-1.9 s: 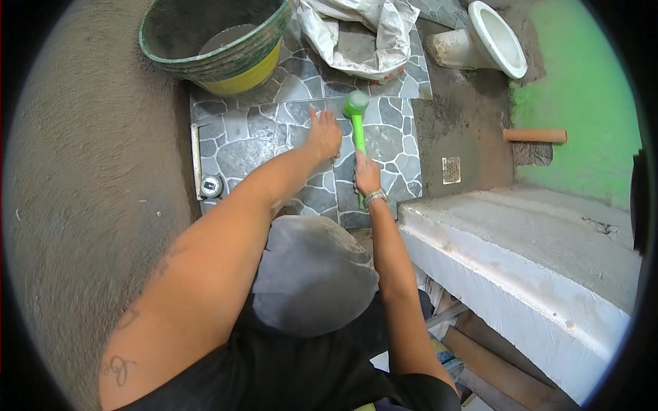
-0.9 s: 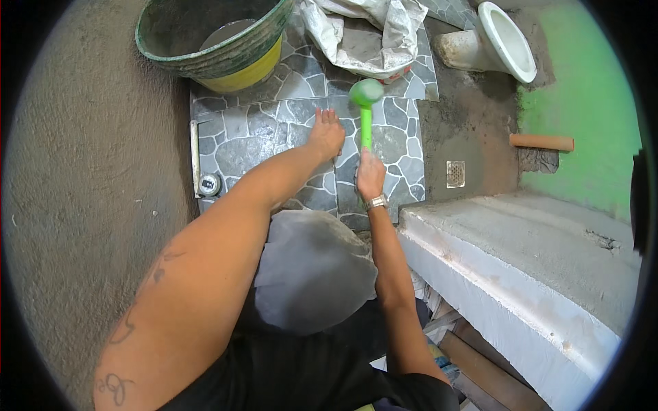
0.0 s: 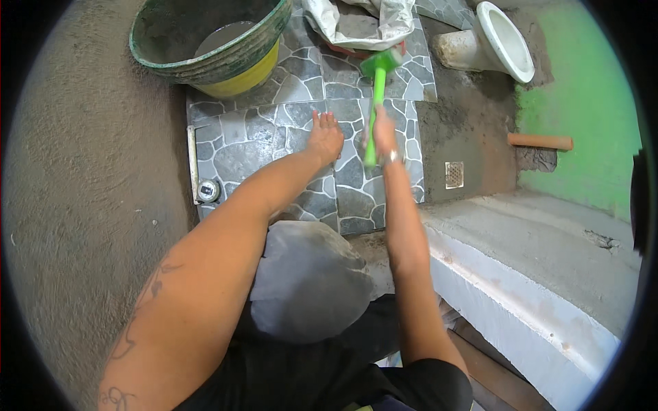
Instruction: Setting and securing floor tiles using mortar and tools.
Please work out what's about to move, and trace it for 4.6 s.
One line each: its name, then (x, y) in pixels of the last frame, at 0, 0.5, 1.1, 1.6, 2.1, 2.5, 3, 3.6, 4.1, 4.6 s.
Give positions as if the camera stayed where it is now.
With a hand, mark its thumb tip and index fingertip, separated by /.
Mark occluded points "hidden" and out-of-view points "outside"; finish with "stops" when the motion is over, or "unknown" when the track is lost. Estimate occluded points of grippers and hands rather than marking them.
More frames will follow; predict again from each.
green rubber mallet: (378, 90) (363, 122) (358, 121) (357, 117) (355, 123) (370, 112) (356, 118) (354, 112) (352, 115) (351, 119)
right hand: (378, 107)/(369, 123) (363, 151)/(364, 163) (359, 149)/(362, 161) (359, 146)/(361, 157) (359, 148)/(361, 159) (366, 150)/(362, 163) (358, 151)/(359, 163) stops

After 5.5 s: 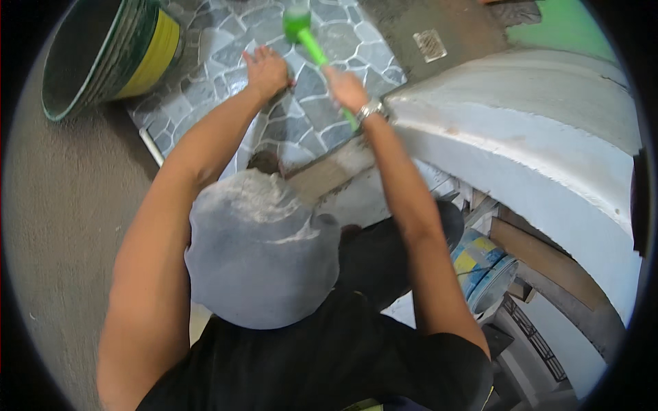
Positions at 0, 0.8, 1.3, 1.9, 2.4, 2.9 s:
green rubber mallet: (311, 47) (304, 27) (290, 33) (294, 27) (410, 205) (442, 201)
left hand: (289, 83)/(269, 52) (292, 88)/(274, 50) (292, 87)/(283, 61) (294, 90)/(277, 62) (281, 78)/(268, 64) (252, 44)/(248, 29)
right hand: (321, 69)/(329, 94) (315, 60)/(324, 76) (303, 53)/(315, 66) (309, 60)/(320, 73) (441, 215)/(440, 210) (433, 225)/(437, 221)

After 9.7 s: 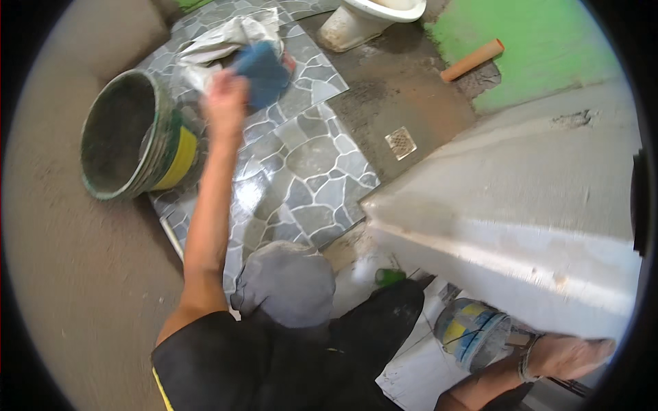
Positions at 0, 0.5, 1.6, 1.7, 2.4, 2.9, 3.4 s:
trowel with blue handle: hidden (412, 297) (412, 297) (412, 297) (416, 301) (379, 308) (413, 336)
left hand: (241, 79)/(238, 76) (129, 128)/(121, 133) (134, 143)/(129, 128) (133, 194)/(142, 157) (185, 321)/(190, 296) (154, 104)/(123, 93) (165, 111)/(142, 101)

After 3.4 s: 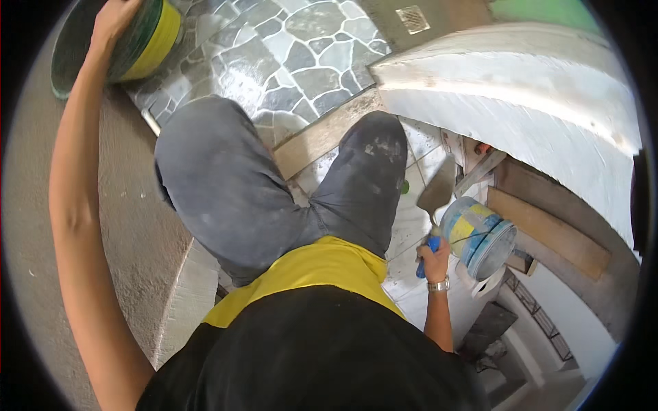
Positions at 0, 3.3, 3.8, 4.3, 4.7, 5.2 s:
trowel with blue handle: (433, 219) (490, 252) (506, 269) (455, 190) (330, 102) (330, 112)
right hand: (422, 244)/(424, 242) (481, 258)/(478, 260) (502, 279)/(500, 278) (465, 216)/(460, 206) (319, 118)/(318, 117) (314, 114)/(313, 120)

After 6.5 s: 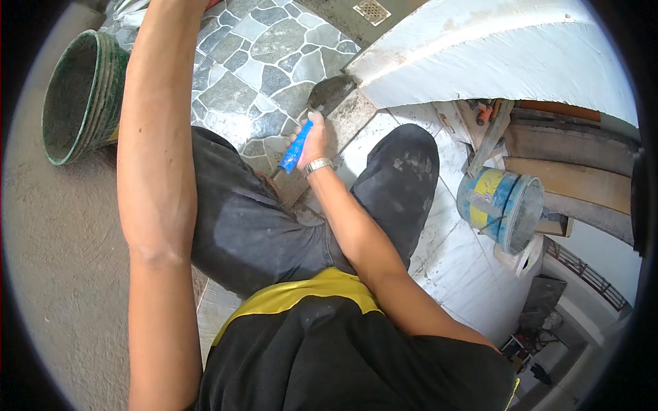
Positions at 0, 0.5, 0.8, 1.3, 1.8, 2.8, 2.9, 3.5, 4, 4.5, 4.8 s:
trowel with blue handle: (316, 113) (300, 125) (314, 118) (316, 116) (316, 115) (308, 113) (312, 116) (311, 112) (303, 123) (304, 121) (310, 116)
right hand: (309, 113)/(302, 124) (290, 128)/(286, 136) (305, 120)/(301, 127) (309, 113)/(305, 120) (308, 111)/(303, 119) (285, 112)/(288, 119) (290, 113)/(292, 120) (294, 108)/(289, 116) (286, 115)/(281, 125) (296, 120)/(287, 131) (303, 116)/(294, 125)

